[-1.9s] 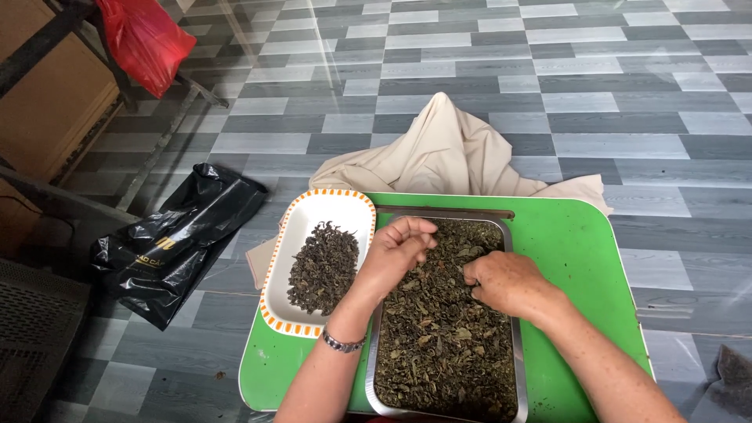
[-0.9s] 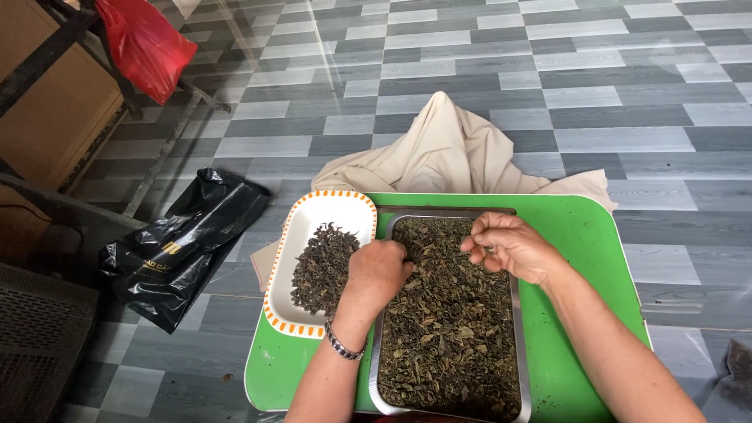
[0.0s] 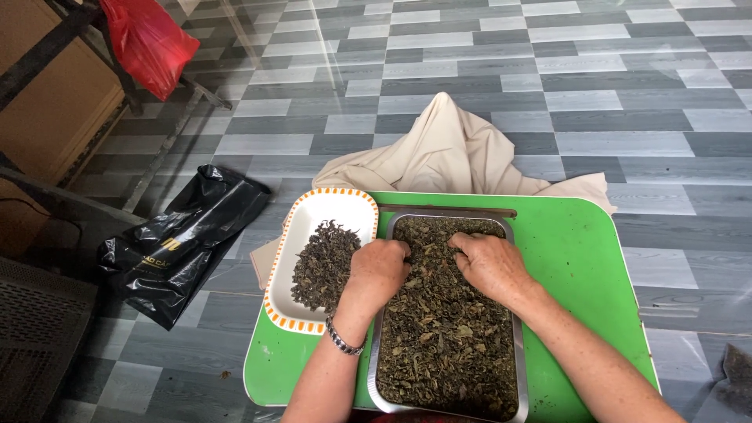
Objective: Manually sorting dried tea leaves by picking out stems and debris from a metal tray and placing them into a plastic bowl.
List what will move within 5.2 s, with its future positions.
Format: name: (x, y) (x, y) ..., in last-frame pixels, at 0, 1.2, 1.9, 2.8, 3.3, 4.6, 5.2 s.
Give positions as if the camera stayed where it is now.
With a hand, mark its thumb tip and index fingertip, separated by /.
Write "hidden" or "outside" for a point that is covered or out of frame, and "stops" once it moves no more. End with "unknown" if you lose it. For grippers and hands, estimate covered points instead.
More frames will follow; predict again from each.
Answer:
left hand: (407, 271)/(408, 263) (410, 265)/(412, 263) (415, 251)/(418, 253) (416, 240)/(420, 246) (407, 234)/(421, 241) (409, 269)/(411, 265) (410, 268)/(413, 267)
right hand: (456, 258)/(448, 248) (468, 237)/(463, 238) (468, 242)/(456, 241) (446, 265)/(436, 266) (439, 278)/(433, 272) (453, 277)/(442, 271) (460, 260)/(454, 256)

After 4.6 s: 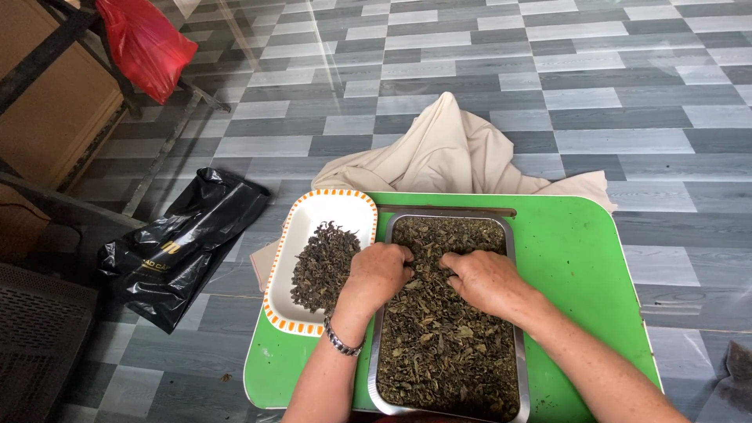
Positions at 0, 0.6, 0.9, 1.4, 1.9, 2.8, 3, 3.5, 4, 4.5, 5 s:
small bunch of dark tea stems: hidden hidden hidden (486, 245) (486, 260) stops
left hand: (408, 270)/(411, 266) (410, 269)/(413, 268) (408, 268)/(411, 271) (402, 263)/(406, 262) (410, 269)/(409, 266) (415, 253)/(411, 256) (409, 245)/(406, 252) (415, 268)/(416, 264) (410, 264)/(412, 269) (413, 240)/(414, 248) (409, 256)/(409, 261)
right hand: (453, 277)/(442, 271) (459, 260)/(454, 256) (458, 241)/(453, 250) (474, 223)/(468, 232) (468, 245)/(459, 241) (467, 247)/(458, 244) stops

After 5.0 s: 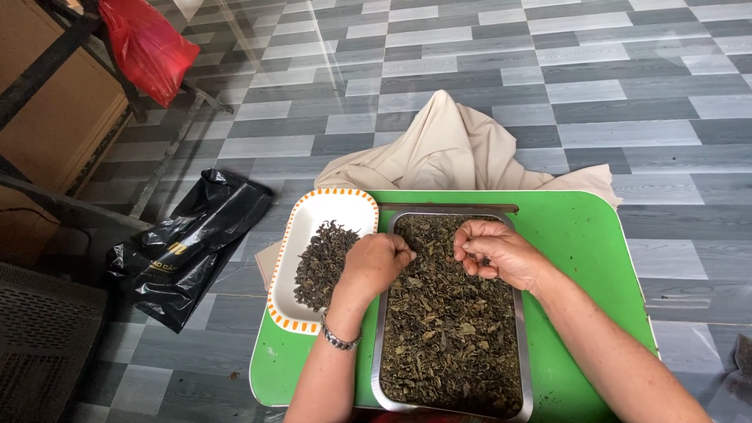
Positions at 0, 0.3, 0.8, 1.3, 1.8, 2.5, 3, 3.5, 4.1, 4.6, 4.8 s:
left hand: (410, 254)/(410, 259) (417, 267)/(418, 257) (417, 270)/(415, 264) (418, 270)/(417, 266) (418, 256)/(421, 253) (421, 235)/(432, 238) (416, 269)/(420, 260) (419, 265)/(424, 265) (414, 232)/(425, 234) (408, 226)/(417, 226) (411, 229)/(419, 229)
right hand: (466, 246)/(457, 244) (464, 246)/(456, 245) (465, 246)/(457, 246) (464, 247)/(456, 246) (464, 246)/(456, 245) (464, 246)/(456, 245) (465, 246)/(457, 245) (466, 244)/(457, 244) (474, 237)/(464, 239) (464, 269)/(464, 247) (471, 269)/(464, 265)

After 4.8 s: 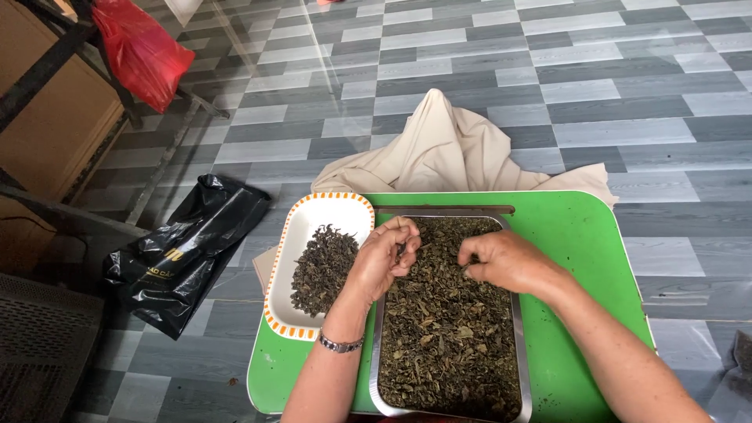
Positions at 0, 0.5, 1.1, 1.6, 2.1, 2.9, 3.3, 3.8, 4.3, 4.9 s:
left hand: (407, 231)/(415, 230) (417, 234)/(428, 234) (421, 237)/(432, 237) (423, 238)/(433, 238) (425, 240)/(434, 241) (428, 241)/(437, 241) (427, 241)/(436, 241) (427, 242)/(436, 241) (427, 241)/(438, 241) (418, 229)/(426, 216)
right hand: (468, 270)/(461, 267) (467, 266)/(457, 269) (482, 292)/(470, 286) (475, 292)/(468, 284) (481, 285)/(479, 295) (468, 287)/(474, 296) (465, 268)/(464, 280) (463, 240)/(449, 251) (460, 239)/(451, 242) (465, 228)/(457, 228)

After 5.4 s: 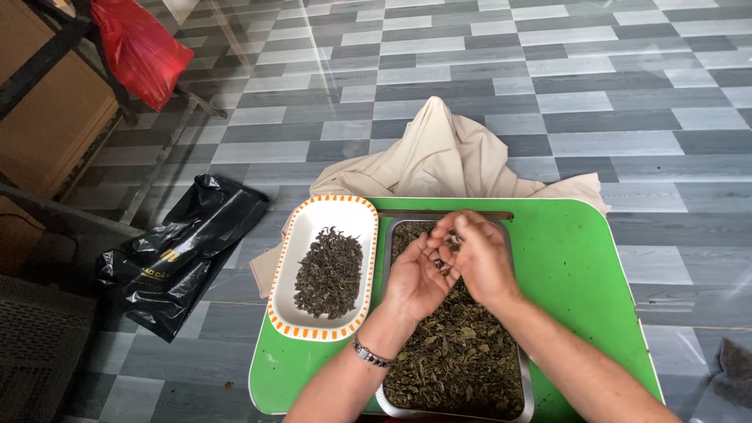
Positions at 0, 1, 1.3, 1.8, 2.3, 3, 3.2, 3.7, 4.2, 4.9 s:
left hand: (425, 238)/(435, 241) (334, 203)/(348, 192) (316, 217)/(321, 210) (341, 226)/(335, 209) (428, 251)/(432, 250) (446, 254)/(448, 251) (442, 252)/(461, 256) (407, 229)/(420, 232) (414, 240)/(422, 240) (420, 248)/(426, 240)
right hand: (459, 218)/(442, 223) (500, 219)/(490, 214) (511, 211)/(502, 209) (510, 211)/(499, 213) (505, 212)/(495, 215) (504, 211)/(494, 215) (505, 212)/(494, 215) (475, 258)/(470, 255) (481, 265)/(455, 274) (446, 278)/(441, 269)

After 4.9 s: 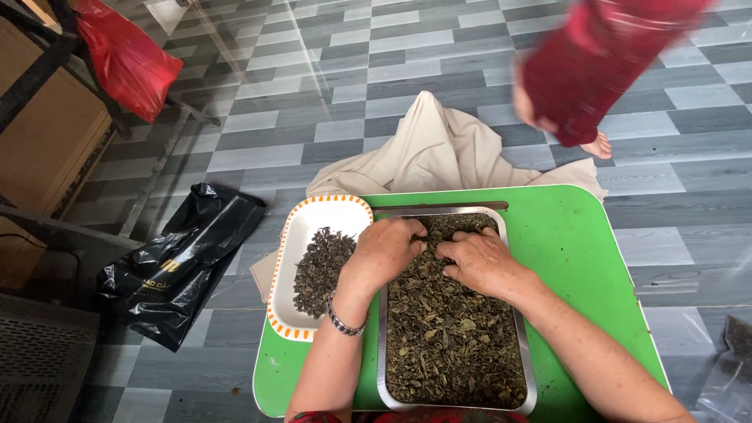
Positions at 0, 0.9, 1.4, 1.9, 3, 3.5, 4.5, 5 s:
left hand: (418, 244)/(423, 236) (424, 252)/(430, 251) (455, 266)/(459, 266) (452, 266)/(449, 273) (420, 209)/(425, 210) (410, 211)/(413, 200) (417, 237)/(424, 236) (418, 245)/(423, 237)
right hand: (446, 273)/(441, 264) (460, 246)/(452, 248) (472, 246)/(462, 239) (467, 248)/(458, 248) (457, 235)/(453, 243) (448, 235)/(439, 236) (445, 256)/(438, 248) (448, 258)/(447, 261)

